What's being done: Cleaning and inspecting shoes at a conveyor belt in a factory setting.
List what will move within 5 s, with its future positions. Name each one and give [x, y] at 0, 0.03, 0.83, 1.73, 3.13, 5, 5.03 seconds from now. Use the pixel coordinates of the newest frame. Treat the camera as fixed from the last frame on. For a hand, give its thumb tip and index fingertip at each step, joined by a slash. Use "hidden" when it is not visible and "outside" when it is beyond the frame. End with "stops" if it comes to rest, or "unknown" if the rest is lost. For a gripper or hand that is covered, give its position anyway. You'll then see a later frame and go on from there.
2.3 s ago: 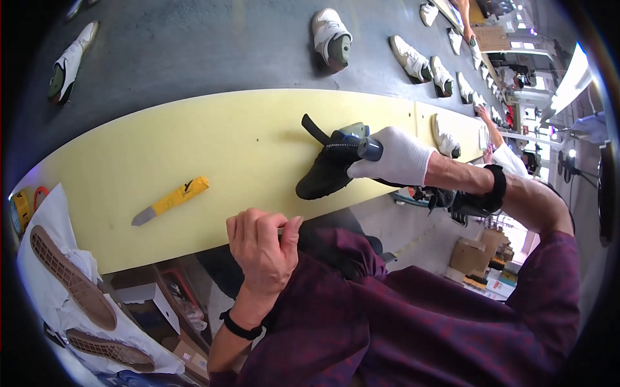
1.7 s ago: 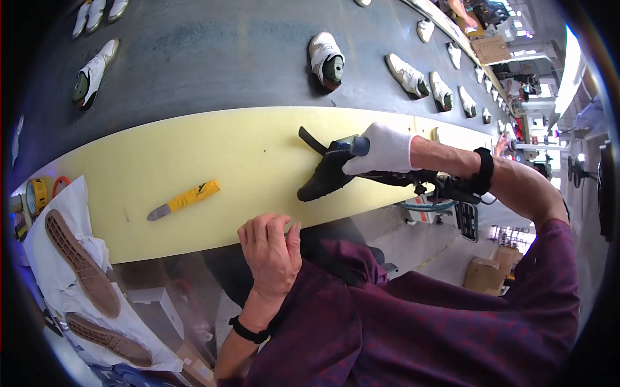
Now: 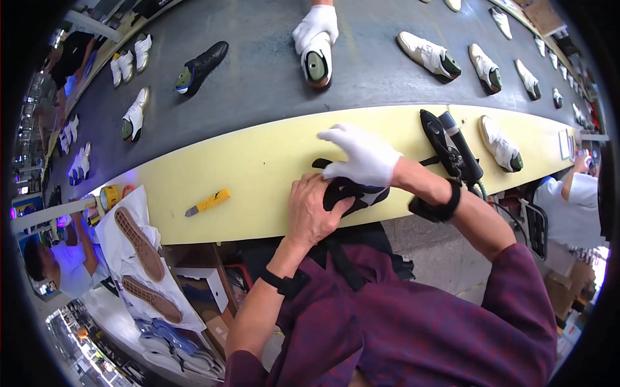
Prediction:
black sneaker: [347, 193] [347, 193] [348, 192] [352, 205] [277, 188] [204, 127] [217, 140]
left hand: [350, 199]/[337, 179] [349, 199]/[336, 179] [349, 187]/[336, 174] [348, 204]/[338, 178] [317, 222]/[262, 183] [190, 159]/[197, 152] [206, 169]/[205, 158]
right hand: [327, 167]/[323, 138] [323, 167]/[321, 144] [367, 192]/[351, 182] [363, 216]/[361, 183] [310, 206]/[309, 183] [269, 179]/[274, 167] [267, 181]/[272, 167]

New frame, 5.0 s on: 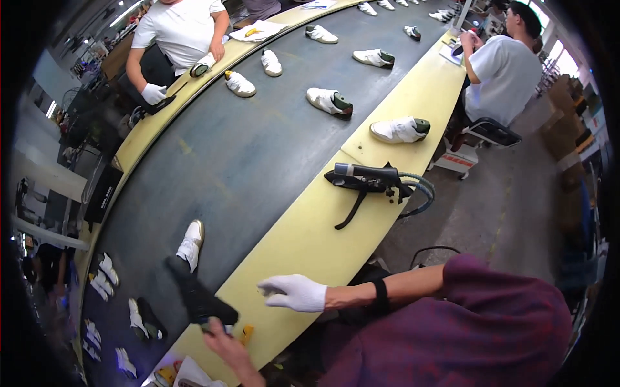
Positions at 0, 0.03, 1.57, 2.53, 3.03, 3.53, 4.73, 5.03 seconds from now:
black sneaker: [201, 295] [214, 299] [260, 293] [152, 302] stops
white sneaker with strap: [399, 130] [399, 130] [399, 130] [398, 131] [387, 124] [329, 265] [308, 286] [294, 294]
white sneaker with green last: [191, 246] [191, 246] [191, 246] [177, 271] [167, 277] stops
left hand: [207, 320]/[208, 314] [221, 320]/[216, 314] [266, 310]/[245, 302] [181, 270]/[168, 277] [249, 263]/[225, 247] [301, 300]/[284, 261] [279, 300]/[280, 282] [265, 303]/[263, 285]
right hand: [262, 300]/[261, 291] [261, 303]/[260, 293] [295, 307]/[281, 279] [397, 141]/[391, 131] [399, 126]/[388, 123] [343, 257]/[329, 255] [308, 263]/[311, 260] [314, 244]/[316, 249]

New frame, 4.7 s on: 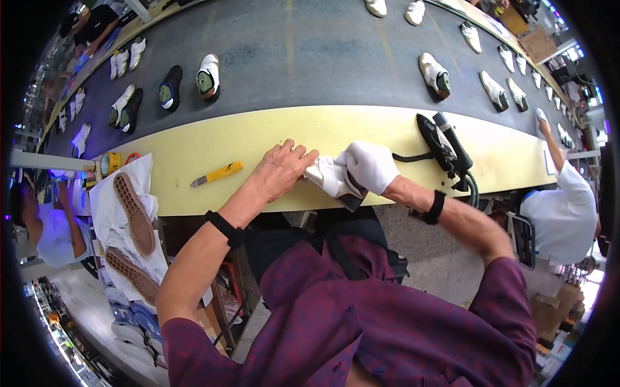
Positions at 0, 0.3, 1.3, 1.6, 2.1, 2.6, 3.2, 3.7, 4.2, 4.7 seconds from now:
white sneaker with strap: [331, 178] [309, 175] [294, 167] stops
white tissue sheet: hidden hidden [153, 198] [133, 202] [135, 199] [134, 201] [138, 210] [165, 206] [176, 210] [259, 109]
torn white tissue sheet: hidden hidden [153, 198] [133, 202] [134, 201] [131, 201] [130, 204] [152, 199] [155, 179] [172, 202]
left hand: [292, 168]/[311, 153] [280, 157]/[298, 140] [150, 205]/[146, 203] [126, 205]/[130, 204] [124, 200]/[129, 201] [123, 209]/[130, 204] [121, 210]/[121, 199] [134, 203]/[141, 201] [138, 195]/[141, 189] [136, 198]/[142, 187]
right hand: [349, 161]/[353, 161] [361, 156]/[357, 162] [355, 143]/[351, 142] [286, 173]/[282, 175] [141, 197]/[141, 186] [137, 186]/[141, 185] [158, 227]/[151, 227] [164, 194]/[163, 187] [188, 178]/[182, 175] [307, 76]/[296, 86]

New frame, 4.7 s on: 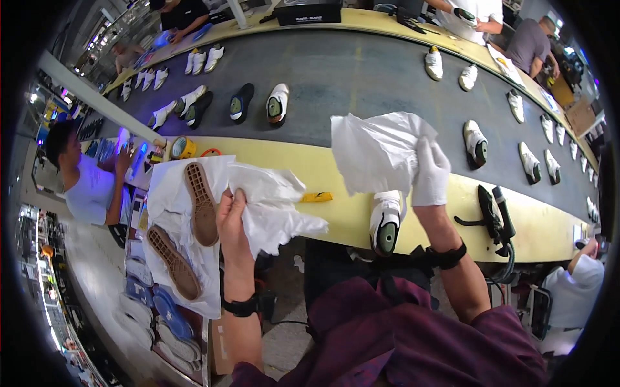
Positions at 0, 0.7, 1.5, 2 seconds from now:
white tissue sheet: [378, 153] [278, 247] [216, 241] [291, 244]
torn white tissue sheet: [273, 206] [189, 218] hidden hidden
left hand: [237, 189]/[245, 181] [195, 220]/[190, 218] [185, 215]/[191, 215] [238, 238]/[243, 239]
right hand: [422, 139]/[411, 144] [277, 227]/[277, 220] [206, 236]/[215, 232] [295, 211]/[294, 219]

